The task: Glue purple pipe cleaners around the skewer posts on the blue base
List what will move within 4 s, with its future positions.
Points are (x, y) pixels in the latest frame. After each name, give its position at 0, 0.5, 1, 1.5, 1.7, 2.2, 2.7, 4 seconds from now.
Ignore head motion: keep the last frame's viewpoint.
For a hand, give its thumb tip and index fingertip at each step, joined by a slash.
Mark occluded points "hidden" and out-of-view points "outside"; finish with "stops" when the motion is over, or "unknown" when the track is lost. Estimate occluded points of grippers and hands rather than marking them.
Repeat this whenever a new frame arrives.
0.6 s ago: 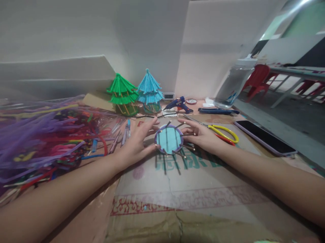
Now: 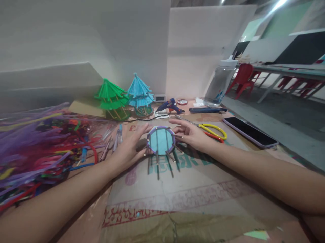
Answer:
left hand: (151, 149)/(150, 123) (152, 149)/(151, 123) (152, 149)/(151, 124) (153, 150)/(152, 127) (153, 150)/(152, 129) (153, 151)/(152, 126) (153, 151)/(153, 127) (154, 149)/(153, 150)

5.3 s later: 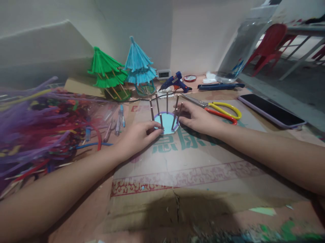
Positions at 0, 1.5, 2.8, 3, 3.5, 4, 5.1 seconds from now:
blue base with skewer posts: (166, 122) (166, 122) (165, 122) (165, 123) (168, 127) (171, 129) (175, 132)
short purple pipe cleaner: hidden hidden (185, 122) (185, 122) (188, 113) (185, 105) (179, 110)
left hand: (161, 131)/(161, 131) (160, 133)/(161, 132) (141, 114)/(142, 115) (152, 122)/(151, 118) (159, 133)/(161, 134) (161, 134)/(162, 133) (183, 118)/(177, 107)
right hand: (177, 120)/(173, 108) (178, 119)/(172, 109) (185, 105)/(182, 101) (194, 100)/(193, 103) (190, 111)/(193, 114) (195, 102)/(192, 107) (189, 111)/(189, 112)

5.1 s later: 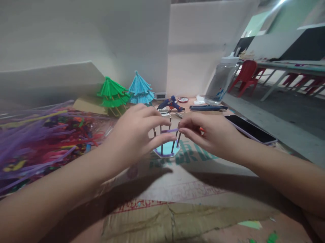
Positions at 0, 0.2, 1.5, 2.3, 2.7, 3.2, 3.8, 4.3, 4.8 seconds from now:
short purple pipe cleaner: (171, 131) (180, 127) (177, 130) (179, 136) (178, 130) (178, 134) (169, 135) stops
left hand: (175, 137)/(170, 128) (183, 130)/(179, 129) (160, 124)/(152, 127) (177, 135)/(167, 145) (167, 127)/(156, 140) (171, 136)/(174, 135) (161, 129)/(165, 130) (159, 132)/(163, 135) (165, 140)/(162, 139)
right hand: (180, 131)/(180, 132) (183, 129)/(184, 131) (189, 129)/(189, 134) (186, 135)/(186, 139) (190, 127)/(193, 133) (185, 133)/(185, 138) (178, 132)/(179, 136) stops

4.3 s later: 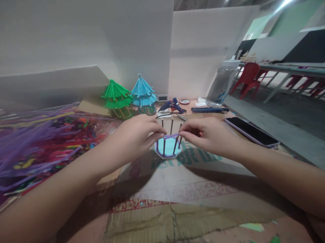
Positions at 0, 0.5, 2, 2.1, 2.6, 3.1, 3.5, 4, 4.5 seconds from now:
left hand: (162, 133)/(165, 136) (167, 141)/(164, 140) (166, 141)/(163, 140) (165, 141)/(163, 140) (171, 140)/(178, 136) (169, 139)/(178, 139) (169, 138)/(169, 135) (164, 142)/(164, 139) (165, 140)/(163, 141)

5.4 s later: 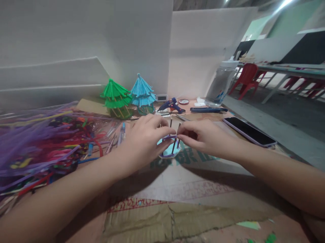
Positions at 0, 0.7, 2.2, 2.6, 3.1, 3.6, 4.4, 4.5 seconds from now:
left hand: (172, 138)/(173, 135) (174, 139)/(171, 138) (173, 139)/(168, 139) (173, 139)/(169, 139) (173, 139)/(168, 139) (168, 144)/(167, 136) (164, 141)/(159, 144) (163, 141)/(159, 144)

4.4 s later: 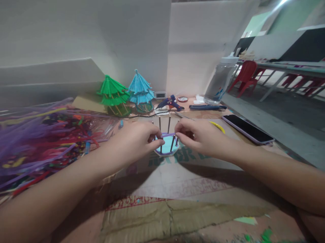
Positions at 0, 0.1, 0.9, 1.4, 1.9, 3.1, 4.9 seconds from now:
short purple pipe cleaner: (169, 135) (169, 135) (171, 135) (176, 133) (183, 137) (154, 99) (146, 104)
scissors with yellow and red handles: (214, 126) (214, 126) (214, 126) (214, 126) (214, 126) (214, 107) (197, 126)
left hand: (162, 139)/(157, 142) (162, 139)/(158, 142) (166, 138)/(164, 136) (173, 138)/(176, 133) (182, 144)/(189, 136) (154, 100)/(155, 110) (145, 105)/(144, 107)
right hand: (178, 135)/(178, 136) (179, 136)/(178, 136) (179, 136)/(179, 137) (181, 133)/(182, 134) (186, 138)/(190, 144) (201, 116)/(197, 102) (197, 127)/(192, 122)

